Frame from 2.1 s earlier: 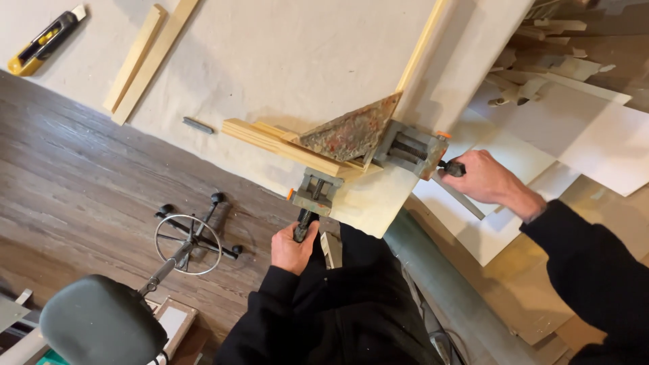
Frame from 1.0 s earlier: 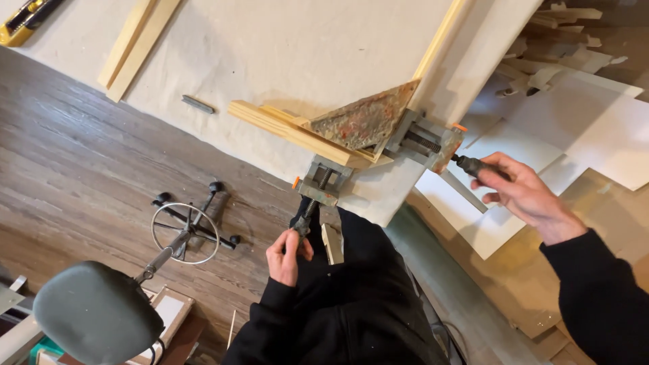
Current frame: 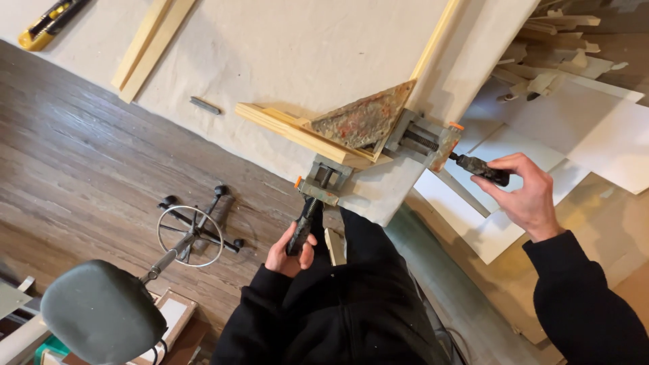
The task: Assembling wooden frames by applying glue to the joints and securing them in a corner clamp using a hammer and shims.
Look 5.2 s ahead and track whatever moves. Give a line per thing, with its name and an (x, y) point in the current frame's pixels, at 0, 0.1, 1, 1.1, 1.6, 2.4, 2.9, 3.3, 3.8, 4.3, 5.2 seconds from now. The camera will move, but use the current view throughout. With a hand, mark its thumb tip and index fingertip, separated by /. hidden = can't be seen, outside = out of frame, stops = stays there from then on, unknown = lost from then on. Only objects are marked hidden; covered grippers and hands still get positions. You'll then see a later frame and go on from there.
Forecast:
paint-stained triangular plate: (369, 122) (369, 122) (368, 114) (357, 94) (334, 71) stops
L-shaped joined wooden frame half: (422, 67) (422, 67) (422, 67) (422, 67) (427, 75) (354, 191) (227, 177) (117, 166) (84, 26) (143, 10) (143, 10)
yellow and black utility knife: (53, 22) (53, 22) (53, 22) (53, 22) (53, 22) (53, 22) (53, 22) (53, 22) (53, 22) (53, 22) (257, 203)
left hand: (290, 226)/(312, 233) (292, 222)/(302, 218) (361, 147)/(340, 86) (353, 131)/(329, 71) (347, 144)/(340, 105) (259, 205)/(248, 159) (164, 231)/(125, 200) (58, 202)/outside (65, 124)/(41, 103) (131, 97)/(115, 82) (255, 220)/(256, 195)
right hand: (476, 182)/(493, 166) (474, 184)/(497, 161) (502, 156)/(513, 137) (493, 134)/(501, 118) (429, 70)/(440, 69) (405, 193)/(401, 182) (203, 201)/(206, 169) (73, 201)/(28, 148) (8, 120)/outside (98, 172)/(106, 168) (290, 219)/(282, 186)

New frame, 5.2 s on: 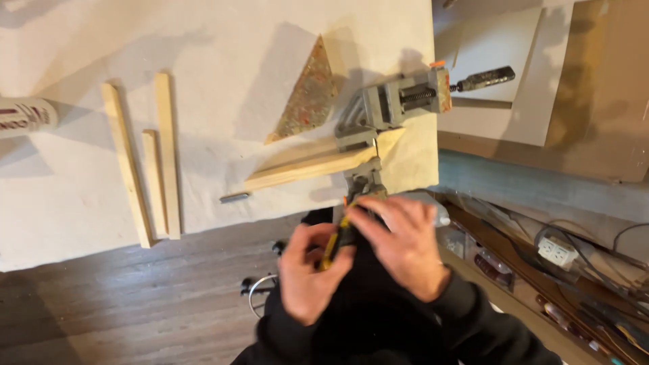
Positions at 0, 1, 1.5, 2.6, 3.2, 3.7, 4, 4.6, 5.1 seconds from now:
yellow and black utility knife: (336, 238) (449, 191) (494, 172) (114, 224) (117, 229) stops
long wooden strip: (168, 155) (168, 155) (168, 155) (168, 155) (183, 136) (131, 233) (116, 271) (168, 289) (274, 305)
short wooden strip: (154, 182) (154, 182) (154, 182) (154, 182) (154, 182) (174, 184) (193, 185) (195, 251) (296, 277)
left hand: (345, 253)/(330, 233) (391, 162)/(397, 138) (399, 176)/(395, 147) (212, 232)/(191, 224) (188, 178)/(166, 162) (152, 275)/(140, 258) (143, 306)/(127, 289) (196, 337)/(146, 321) (304, 341)/(240, 342)
right hand: (372, 232)/(350, 211) (439, 161)/(433, 144) (458, 169)/(459, 160) (119, 208)/(108, 208) (254, 200)/(251, 192) (180, 185)/(158, 181) (193, 187)/(184, 187) (196, 305)/(187, 284) (287, 301)/(280, 274)

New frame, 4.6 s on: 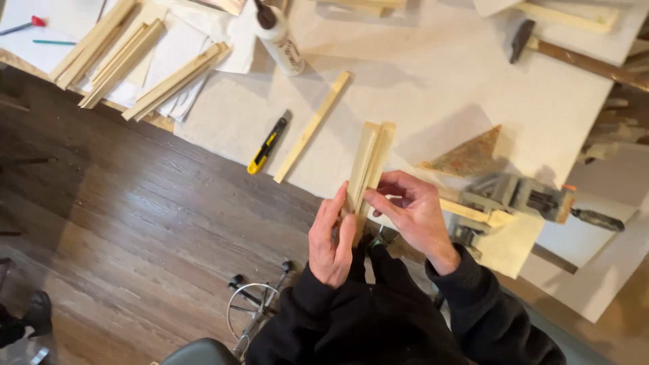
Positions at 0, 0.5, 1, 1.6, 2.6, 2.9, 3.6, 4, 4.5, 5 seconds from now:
long wooden strip: (360, 174) (443, 215) (443, 206) (417, 191) (406, 181) (345, 172) (250, 185) (311, 170) (345, 195) (369, 212)
short wooden strip: (378, 167) (447, 211) (453, 213) (433, 202) (419, 195) (358, 182) (269, 195) (325, 181) (366, 202) (392, 222)
white glue bottle with brown nozzle: (280, 43) (280, 43) (280, 43) (280, 43) (280, 43) (280, 43) (388, 27) (447, 56) (575, 118) (574, 109)
left hand: (350, 217)/(342, 182) (430, 257)/(419, 215) (440, 235)/(444, 203) (413, 222)/(412, 187) (397, 213)/(398, 178) (347, 200)/(334, 172) (265, 210)/(242, 186) (315, 199)/(304, 168) (348, 222)/(347, 188) (374, 241)/(377, 200)
right hand: (370, 194)/(368, 181) (464, 206)/(464, 191) (469, 208)/(474, 185) (438, 194)/(447, 182) (424, 185)/(433, 170) (411, 137)/(378, 146) (405, 6)/(379, 15) outside/(614, 29) (624, 137)/(562, 104) (626, 114)/(560, 93)

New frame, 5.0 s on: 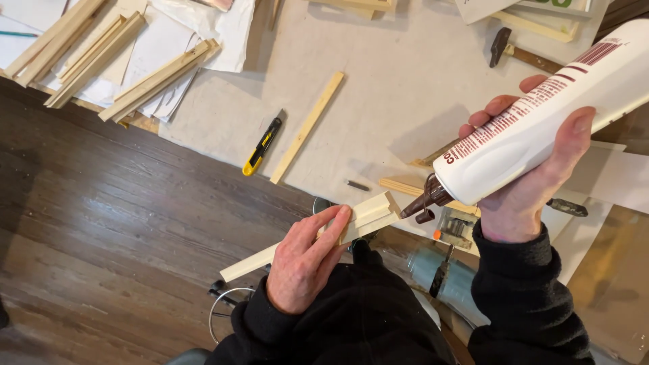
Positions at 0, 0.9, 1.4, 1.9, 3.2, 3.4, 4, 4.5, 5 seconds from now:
long wooden strip: (340, 220) (342, 230) (341, 230) (339, 232) (273, 221) (275, 212) (359, 232) (398, 246) (415, 262)
short wooden strip: (363, 226) (370, 236) (370, 237) (373, 240) (295, 218) (296, 214) (379, 246) (417, 262) (442, 278)
white glue bottle with brown nozzle: (542, 120) (527, 134) (525, 136) (519, 131) (386, 11) (370, 54) stops
left hand: (345, 248)/(348, 208) (345, 259)/(354, 213) (345, 260)/(355, 214) (344, 261)/(354, 217) (281, 243)/(276, 204) (283, 235)/(280, 195) (352, 260)/(367, 218) (395, 279)/(411, 235) (409, 295)/(430, 251)
right hand: (590, 126)/(525, 98) (599, 155)/(521, 122) (590, 156)/(518, 126) (578, 148)/(513, 119) (376, 43)/(367, 34) (342, 82)/(326, 74) (439, 238)/(416, 214) (491, 278)/(466, 264) (506, 274)/(482, 257)

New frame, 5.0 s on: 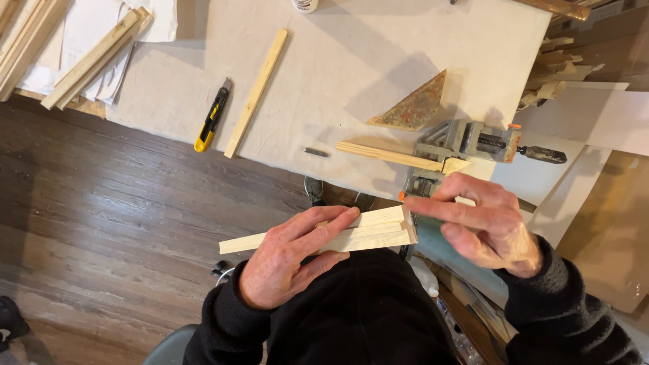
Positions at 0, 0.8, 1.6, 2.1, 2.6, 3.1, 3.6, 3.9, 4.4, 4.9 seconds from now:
long wooden strip: (340, 224) (339, 228) (339, 218) (339, 218) (340, 220) (346, 222) (348, 221) (360, 220) (370, 212) (402, 219)
short wooden strip: (370, 238) (370, 243) (368, 230) (369, 230) (369, 233) (373, 238) (377, 237) (384, 236) (394, 228) (419, 231)
left hand: (339, 260)/(353, 210) (339, 264)/(353, 214) (339, 254)/(349, 202) (339, 253)/(349, 203) (341, 255)/(351, 205) (342, 260)/(355, 209) (347, 260)/(359, 208) (354, 257)/(370, 206) (363, 247)/(378, 202) (397, 243)/(416, 205)
right hand: (444, 225)/(417, 210) (449, 223)/(418, 196) (450, 258)/(418, 213) (453, 255)/(419, 209) (476, 262)/(424, 220) (493, 261)/(435, 220) (528, 269)/(447, 237) (525, 265)/(447, 228) (563, 258)/(483, 247) (456, 223)/(441, 214)

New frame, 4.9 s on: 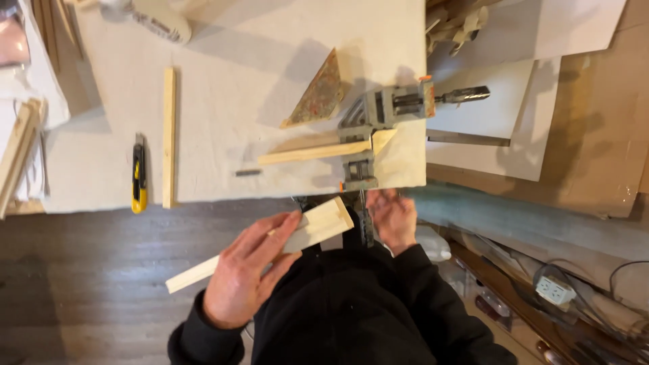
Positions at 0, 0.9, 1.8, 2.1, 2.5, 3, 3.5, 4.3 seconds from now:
paint-stained triangular plate: (319, 95) (319, 95) (319, 95) (333, 91) (345, 102) (358, 105) (360, 103) (365, 100)
long wooden strip: (289, 227) (354, 140) (380, 53) (385, 53) (369, 61) stops
short wooden strip: (319, 230) (399, 210) (334, 151) stops
left hand: (295, 251)/(295, 210) (380, 220)/(401, 206) (347, 138)/(340, 128) (321, 96)/(317, 74) (330, 103)/(333, 82) (346, 106)/(349, 84) stops
right hand: (410, 196)/(394, 191) (358, 154)/(343, 115) (374, 41)/(387, 1) (375, 58)/(395, 5) (373, 71)/(384, 28) (374, 63)/(386, 30) stops

